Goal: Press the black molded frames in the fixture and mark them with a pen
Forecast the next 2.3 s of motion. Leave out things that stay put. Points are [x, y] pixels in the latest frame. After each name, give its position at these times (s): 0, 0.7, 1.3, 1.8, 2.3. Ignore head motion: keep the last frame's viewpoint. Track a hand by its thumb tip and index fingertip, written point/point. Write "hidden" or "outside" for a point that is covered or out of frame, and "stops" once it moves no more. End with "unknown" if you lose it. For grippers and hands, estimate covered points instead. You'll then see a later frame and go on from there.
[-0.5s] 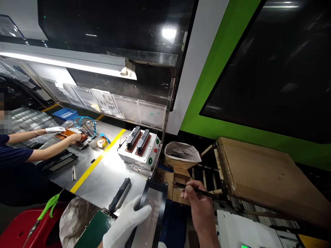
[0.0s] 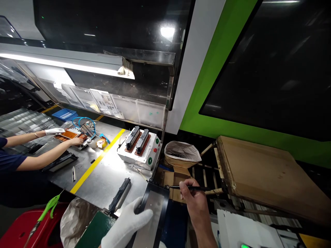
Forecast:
black molded plastic frame: [151, 218] [150, 219] [161, 222] [151, 216] [149, 184]
black marker pen: [189, 188] [197, 189] [181, 182] [206, 204] [195, 243]
left hand: [152, 209]/[153, 203] [150, 212]/[156, 204] [157, 228]/[158, 222] [151, 202]/[153, 199] [144, 174]/[146, 168]
right hand: [181, 182]/[182, 189] [187, 183]/[184, 183] [171, 180]/[169, 183] [189, 194]/[185, 191] [182, 229]/[179, 228]

